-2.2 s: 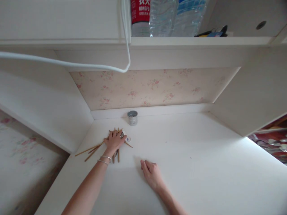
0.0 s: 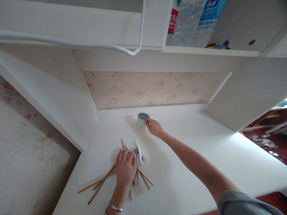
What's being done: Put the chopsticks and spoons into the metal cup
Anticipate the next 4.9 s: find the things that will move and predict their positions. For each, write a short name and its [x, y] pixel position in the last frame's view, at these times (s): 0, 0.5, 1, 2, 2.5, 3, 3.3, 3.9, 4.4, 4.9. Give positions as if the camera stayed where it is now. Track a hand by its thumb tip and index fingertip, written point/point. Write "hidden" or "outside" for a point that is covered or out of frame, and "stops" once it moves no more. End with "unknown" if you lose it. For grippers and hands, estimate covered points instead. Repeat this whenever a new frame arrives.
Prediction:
metal cup: [143, 121] [159, 143] [158, 146] stops
wooden chopstick: [99, 181] [99, 181] [109, 175] [110, 157] [155, 120] [157, 134] stops
wooden chopstick: [107, 176] [107, 176] [107, 176] [107, 176] [107, 176] [107, 176] [107, 176] [107, 176] [115, 170] [126, 163]
left hand: [135, 155]/[135, 153] [139, 178]/[141, 176] [117, 174]/[116, 169] [119, 157]/[122, 151] [159, 120]/[157, 120] [160, 132]/[159, 132] [158, 134]/[157, 132] [148, 177]/[149, 183] [151, 193]/[153, 194] [152, 193]/[154, 195]
right hand: [146, 122]/[145, 121] [165, 147]/[163, 146] [169, 153]/[165, 146] [175, 153]/[172, 151] [176, 153]/[173, 150] [176, 152]/[172, 151] [175, 152]/[172, 151] [151, 165]/[148, 167] [124, 166]/[123, 167] [136, 153]/[130, 150]

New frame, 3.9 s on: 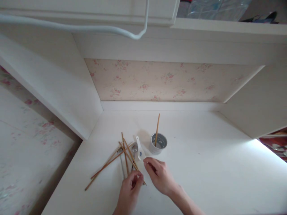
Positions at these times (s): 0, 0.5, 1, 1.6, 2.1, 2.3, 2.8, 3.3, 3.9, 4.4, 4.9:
wooden chopstick: [112, 160] [110, 162] [118, 160] [170, 122] [161, 130] stops
wooden chopstick: [104, 168] [104, 168] [104, 168] [104, 168] [104, 168] [104, 168] [104, 168] [106, 163] [146, 120] [156, 126] [156, 130]
left hand: [143, 175]/[143, 180] [144, 190]/[146, 191] [145, 191]/[148, 193] [148, 190]/[149, 191] [149, 187]/[150, 189] [149, 187]/[149, 188] [129, 173]/[129, 171] [108, 163]/[109, 162] [150, 126]/[148, 123] [158, 128]/[156, 127] [160, 131]/[158, 131]
right hand: [147, 164]/[143, 164] [120, 159]/[120, 160] [130, 150]/[125, 146] [169, 123]/[168, 121] [161, 128]/[159, 129] [161, 129]/[158, 130] [162, 134]/[160, 130] [163, 151]/[168, 135] [158, 155]/[166, 139] stops

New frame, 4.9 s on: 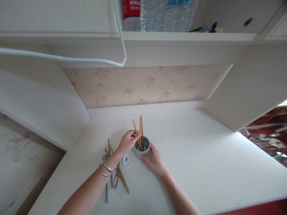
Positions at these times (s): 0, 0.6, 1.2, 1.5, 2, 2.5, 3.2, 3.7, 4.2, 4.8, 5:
wooden chopstick: [120, 171] [120, 171] [120, 171] [120, 171] [120, 171] [120, 171] [118, 169] [126, 153] [164, 122] [148, 133] [148, 132]
left hand: [140, 134]/[140, 134] [143, 131]/[144, 135] [145, 130]/[146, 135] [144, 130]/[147, 132] [129, 152]/[131, 152] [110, 167]/[113, 166] [101, 184]/[106, 184] [103, 184]/[108, 185] [108, 182]/[111, 182] stops
right hand: [142, 157]/[147, 142] [142, 158]/[147, 142] [142, 157]/[146, 142] [142, 157]/[146, 142] [142, 158]/[148, 142] [137, 168]/[137, 167] [115, 167]/[113, 165] [123, 161]/[117, 156] [159, 125]/[157, 123] [145, 135]/[143, 135] [145, 134]/[143, 136]

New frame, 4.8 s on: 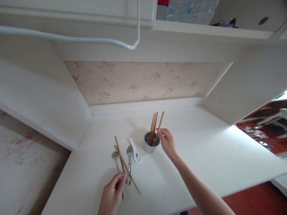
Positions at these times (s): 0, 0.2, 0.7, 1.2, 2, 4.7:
wooden chopstick: [159, 128] [159, 128] [190, 121] [164, 124] [156, 129] [155, 129]
wooden chopstick: [128, 170] [128, 170] [128, 170] [128, 170] [128, 170] [148, 125]
left hand: [126, 177]/[127, 176] [126, 177]/[127, 176] [126, 178]/[127, 178] [126, 177]/[127, 176] [126, 177]/[127, 176] [153, 126]/[152, 126]
right hand: [159, 130]/[155, 131] [160, 129]/[156, 131] [193, 118]/[187, 111] [162, 127]/[166, 120] [156, 134]/[154, 129] unknown

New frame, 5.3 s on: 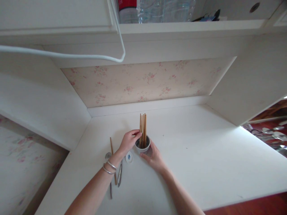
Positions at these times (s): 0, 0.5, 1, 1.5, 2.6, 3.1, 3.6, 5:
metal cup: [143, 145] [143, 145] [143, 145] [145, 148] hidden [143, 150] stops
wooden chopstick: [113, 160] [113, 160] [113, 160] [113, 158] [122, 131] [154, 129] [147, 135] hidden
metal spoon with oval bowl: [121, 166] [121, 166] [121, 166] [121, 166] [121, 166] [121, 166] [121, 166] [117, 151]
left hand: [142, 133]/[142, 131] [140, 134]/[140, 130] [146, 152]/[138, 136] [147, 158]/[138, 141] unknown
right hand: [142, 154]/[146, 137] [141, 154]/[145, 138] [147, 156]/[150, 139] [110, 157]/[109, 153] [116, 135]/[112, 133] [148, 132]/[150, 127] [145, 141]/[143, 137] [154, 145]/[152, 141]

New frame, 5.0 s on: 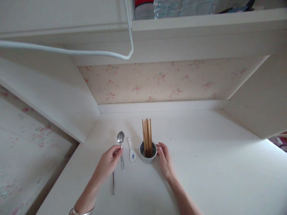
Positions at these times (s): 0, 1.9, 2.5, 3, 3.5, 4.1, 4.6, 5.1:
metal spoon with oval bowl: [122, 149] [144, 144] [145, 144] [143, 146] stops
long metal spoon with round bowl: hidden [112, 169] [111, 154] [165, 134] [156, 147] stops
left hand: [123, 150]/[123, 151] [151, 163]/[144, 145] [151, 164]/[145, 145] [152, 164]/[147, 147] [153, 164]/[148, 147] [153, 163]/[150, 146] [140, 163]/[142, 147] [133, 152]/[133, 156]
right hand: [160, 148]/[158, 144] [108, 168]/[112, 166] [107, 159]/[109, 160] [165, 132]/[162, 135] [156, 147]/[154, 149] [154, 155]/[156, 144] [148, 164]/[154, 146] [149, 165]/[155, 147]

